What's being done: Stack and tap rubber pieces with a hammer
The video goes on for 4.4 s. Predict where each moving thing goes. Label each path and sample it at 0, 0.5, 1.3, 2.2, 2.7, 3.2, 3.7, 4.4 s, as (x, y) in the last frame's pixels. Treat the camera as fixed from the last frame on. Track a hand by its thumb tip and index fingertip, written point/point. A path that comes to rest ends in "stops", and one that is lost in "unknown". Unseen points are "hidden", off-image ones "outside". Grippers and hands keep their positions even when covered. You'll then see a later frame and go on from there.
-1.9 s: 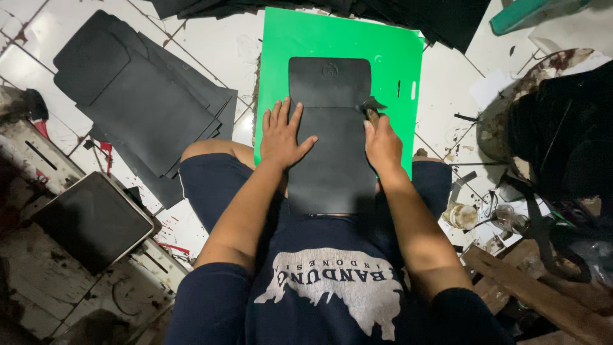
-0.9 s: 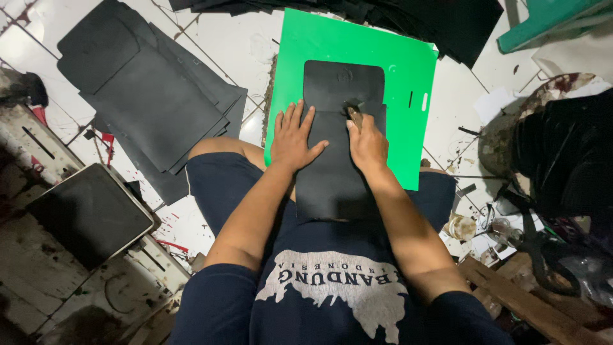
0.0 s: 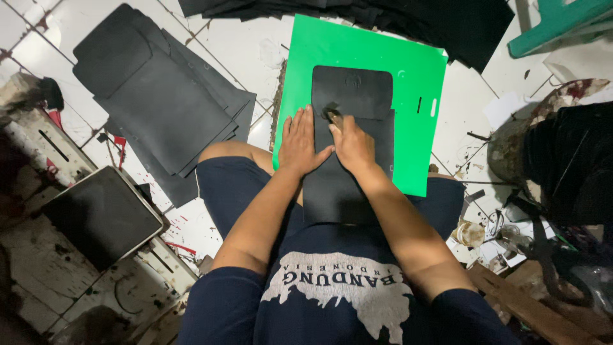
claw hammer with wooden handle: (335, 118) (397, 91) (420, 100) stops
black rubber piece with rounded flap: (349, 146) (351, 145) (350, 146) (349, 144) (342, 145) (369, 147) stops
left hand: (337, 153)/(313, 110) (338, 153)/(325, 119) (338, 155)/(326, 120) (337, 154)/(325, 120) (329, 157)/(316, 125) (343, 193)/(339, 175) (330, 153)/(333, 129) (330, 152)/(334, 129)
right hand: (332, 131)/(345, 129) (387, 108)/(399, 97) (355, 143)/(368, 138) (349, 141)/(364, 134) (335, 177)/(352, 153) (349, 143)/(357, 123) (344, 147)/(344, 122) (348, 146)/(343, 128)

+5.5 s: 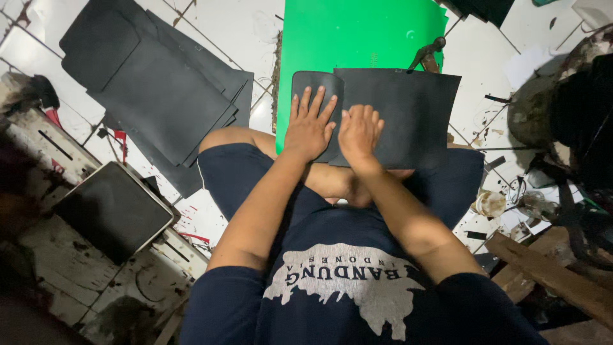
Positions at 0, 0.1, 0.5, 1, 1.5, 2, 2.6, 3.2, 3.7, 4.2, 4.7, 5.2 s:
claw hammer with wooden handle: (429, 61) (429, 61) (429, 61) (429, 61) (429, 61) (429, 61) (429, 61) (429, 61) (429, 61) (429, 61) (436, 60) (454, 76)
black rubber piece with rounded flap: (373, 119) (373, 118) (373, 115) (375, 116) (376, 115) (375, 116) (375, 116) (375, 117) (375, 116) (378, 115) (365, 119) (353, 134)
left hand: (335, 129)/(336, 103) (335, 129)/(336, 103) (335, 129)/(337, 102) (335, 128)/(337, 102) (336, 129)/(337, 102) (336, 129)/(337, 102) (337, 128)/(337, 102) (337, 128)/(338, 102) (338, 128)/(338, 101) (338, 130)/(337, 105) (328, 169)/(321, 167) (302, 144)/(290, 133)
right hand: (345, 115)/(353, 118) (345, 113)/(352, 117) (347, 86)/(353, 91) (345, 74)/(355, 79) (341, 78)/(351, 75) (357, 137)/(346, 122) (358, 139)/(347, 122) (352, 116)/(348, 97) (354, 120)/(348, 101) (361, 167)/(356, 161) (425, 62)/(433, 59) (439, 75)/(450, 66)

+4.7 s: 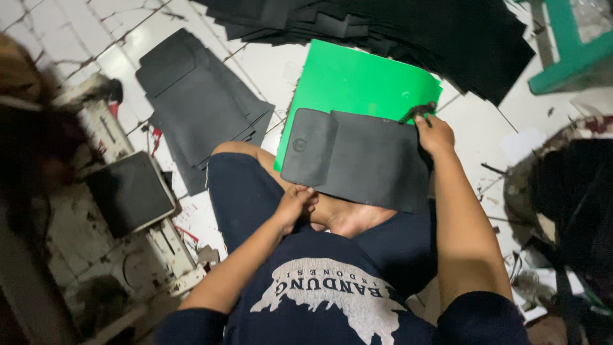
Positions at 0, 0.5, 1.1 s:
claw hammer with wooden handle: (424, 119) (440, 133) (439, 227)
black rubber piece with rounded flap: (357, 157) (342, 166) (230, 114)
left hand: (315, 193)/(312, 192) (296, 165)/(289, 155) (181, 86)/(173, 79)
right hand: (413, 117)/(424, 118) (425, 131)/(438, 127) (431, 235)/(439, 226)

